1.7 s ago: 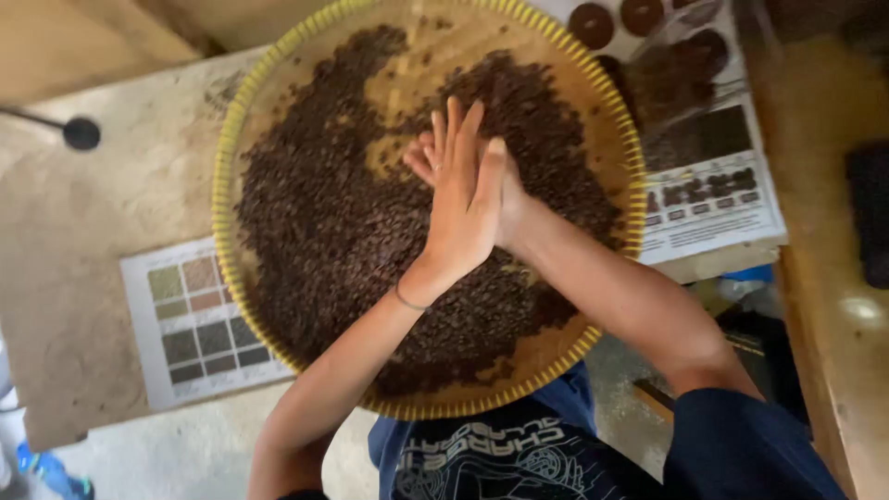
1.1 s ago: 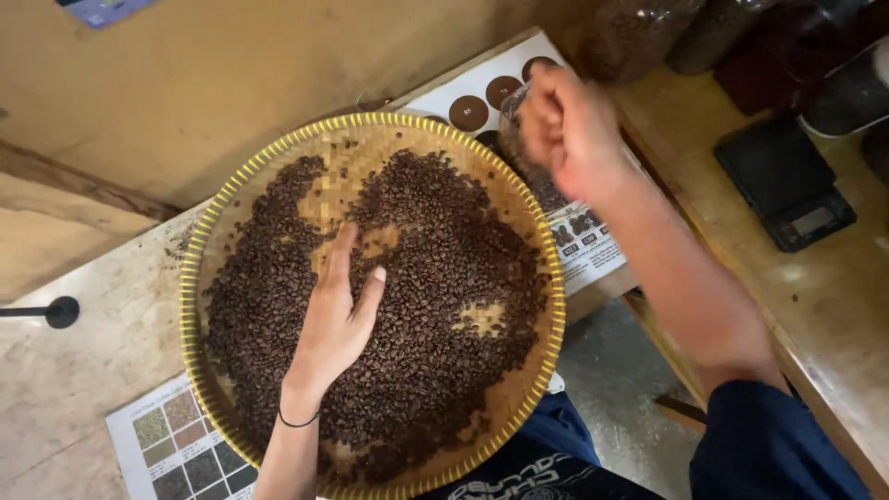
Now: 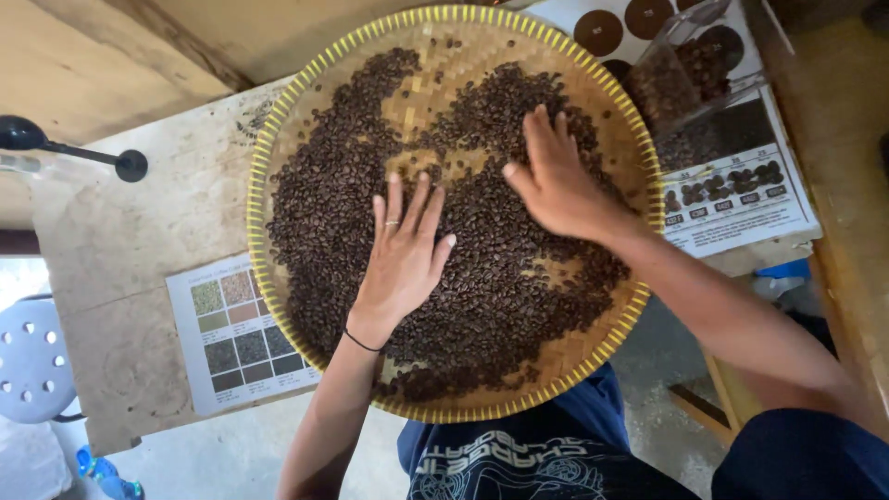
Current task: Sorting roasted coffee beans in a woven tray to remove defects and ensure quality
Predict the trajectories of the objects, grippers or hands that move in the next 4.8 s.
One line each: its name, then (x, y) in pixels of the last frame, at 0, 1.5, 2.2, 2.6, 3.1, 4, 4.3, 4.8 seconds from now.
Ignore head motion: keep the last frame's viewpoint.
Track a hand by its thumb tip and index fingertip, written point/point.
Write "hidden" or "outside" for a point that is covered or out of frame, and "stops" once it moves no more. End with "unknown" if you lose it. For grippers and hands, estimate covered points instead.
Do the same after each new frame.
left hand: (455, 238)/(443, 189) (345, 204)/(332, 170) (371, 229)/(370, 225) (382, 211)/(380, 209) (423, 224)/(433, 223) (395, 225)/(416, 211) (423, 255)/(437, 248) (425, 255)/(437, 248)
right hand: (507, 167)/(525, 117) (462, 146)/(451, 146) (429, 209)/(421, 207) (460, 252)/(454, 246) (446, 214)/(445, 212) (448, 223)/(439, 223) (450, 245)/(437, 235) (453, 271)/(451, 259)

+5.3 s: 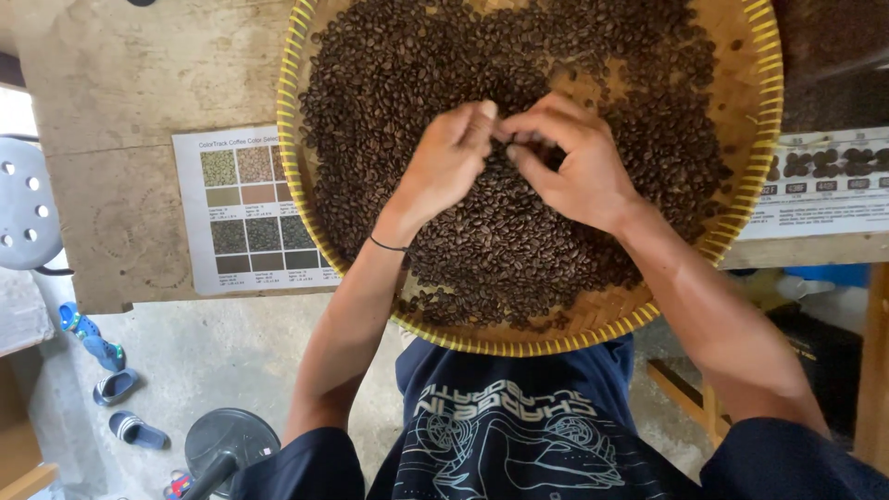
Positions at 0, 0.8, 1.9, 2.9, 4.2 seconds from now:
left hand: (491, 112)/(498, 144) (484, 172)/(495, 167) (493, 104)/(509, 146) (529, 148)/(541, 145) (477, 93)/(490, 99)
right hand: (514, 153)/(502, 130) (515, 191)/(513, 180) (542, 176)/(526, 178) (548, 171)/(543, 162) (552, 159)/(547, 153)

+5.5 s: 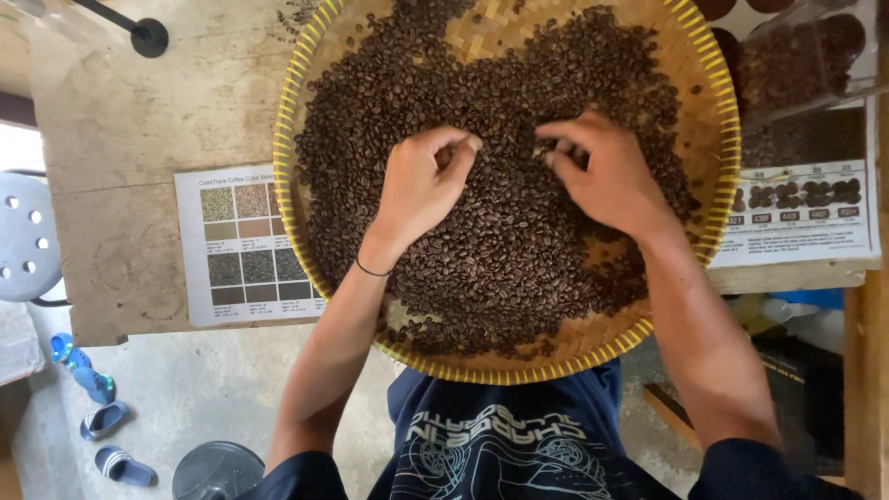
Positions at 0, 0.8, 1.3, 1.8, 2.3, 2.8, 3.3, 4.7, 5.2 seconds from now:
pile of roasted coffee beans: (493, 187) (493, 187) (493, 187) (493, 187) (493, 187) (493, 187) (486, 184) (475, 177) (475, 177)
left hand: (470, 145)/(484, 152) (488, 96)/(498, 94) (518, 96)/(524, 81) (521, 74)/(526, 119) (487, 67)/(499, 108) (470, 75)/(494, 95) (422, 58)/(453, 90) (442, 163)/(454, 158) (438, 153)/(450, 147)
right hand: (554, 160)/(538, 137) (539, 117)/(536, 105) (552, 113)/(552, 108) (537, 107)/(538, 103) (544, 154)/(537, 146) (527, 131)/(531, 127) (493, 143)/(475, 105) (470, 179)/(461, 171) (468, 189)/(460, 175)

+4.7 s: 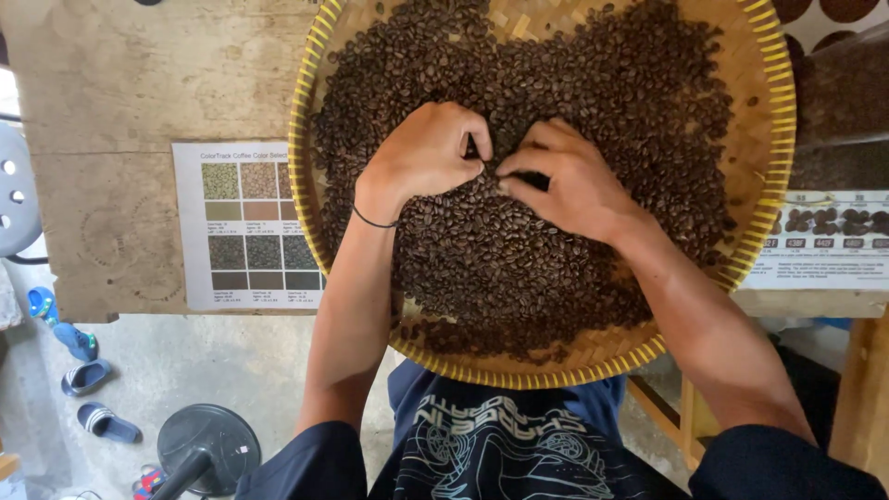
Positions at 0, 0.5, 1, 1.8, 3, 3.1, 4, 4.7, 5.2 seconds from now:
left hand: (478, 161)/(491, 156) (475, 150)/(488, 145) (472, 147)/(494, 152) (499, 74)/(502, 126) (564, 155)/(567, 140) (562, 158)/(566, 140) (426, 150)/(426, 139) (445, 88)/(462, 94) (505, 72)/(564, 73)
right hand: (508, 183)/(499, 172) (504, 192)/(497, 177) (501, 208)/(498, 199) (506, 165)/(504, 159) (587, 114)/(580, 95) (585, 117)/(577, 104) (536, 149)/(525, 141) (480, 93)/(483, 85) (542, 97)/(528, 62)

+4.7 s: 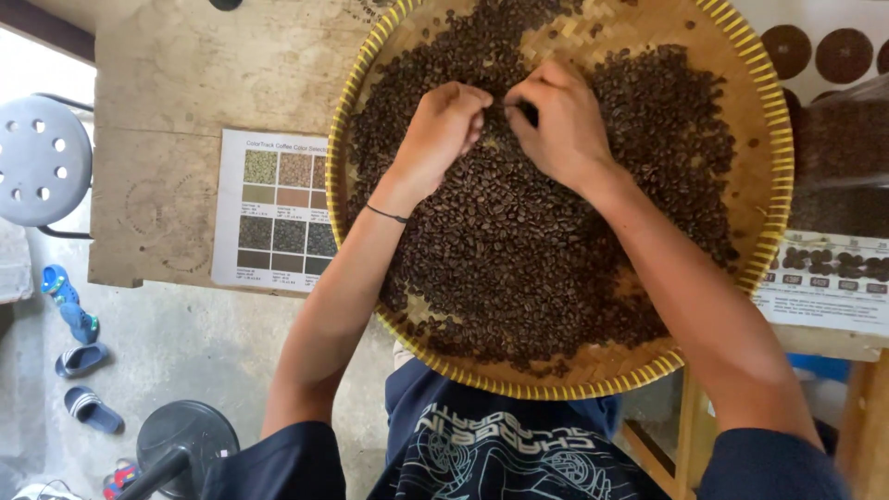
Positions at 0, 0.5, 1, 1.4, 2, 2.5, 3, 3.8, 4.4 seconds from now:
left hand: (478, 100)/(492, 107) (533, 87)/(584, 93) (701, 179)/(685, 85) (604, 207)/(595, 137) (592, 267)/(616, 213) (484, 186)/(472, 129) (428, 159)/(443, 112) (448, 156)/(449, 128) (477, 148)/(472, 141)
right hand: (507, 110)/(510, 103) (563, 113)/(553, 83) (603, 158)/(583, 145) outside (737, 165)/(717, 141) (541, 210)/(522, 175) (468, 258)/(438, 207) (626, 107)/(610, 98) (601, 118)/(589, 114)

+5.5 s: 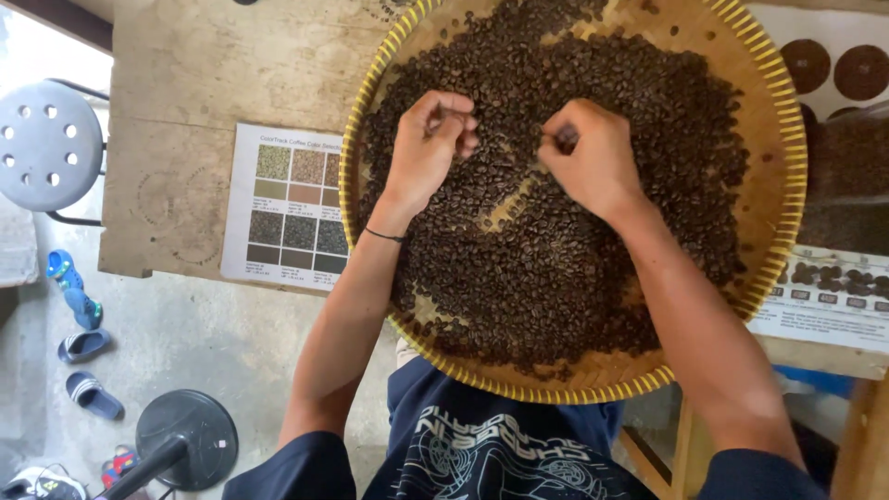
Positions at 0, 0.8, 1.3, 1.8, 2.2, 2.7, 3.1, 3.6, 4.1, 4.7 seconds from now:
left hand: (458, 114)/(472, 113) (456, 120)/(468, 123) (490, 108)/(495, 96) (479, 103)/(480, 111) (467, 79)/(484, 97) (490, 129)/(496, 132) (495, 153)/(495, 157) (485, 116)/(497, 123) (535, 118)/(545, 128) (534, 97)/(537, 113)
right hand: (541, 141)/(547, 134) (501, 192)/(497, 177) (535, 140)/(530, 135) (591, 89)/(600, 118) (526, 133)/(532, 123) (539, 148)/(539, 139) (589, 100)/(602, 112) (567, 116)/(564, 114) (558, 133)/(559, 119) (608, 92)/(608, 107)

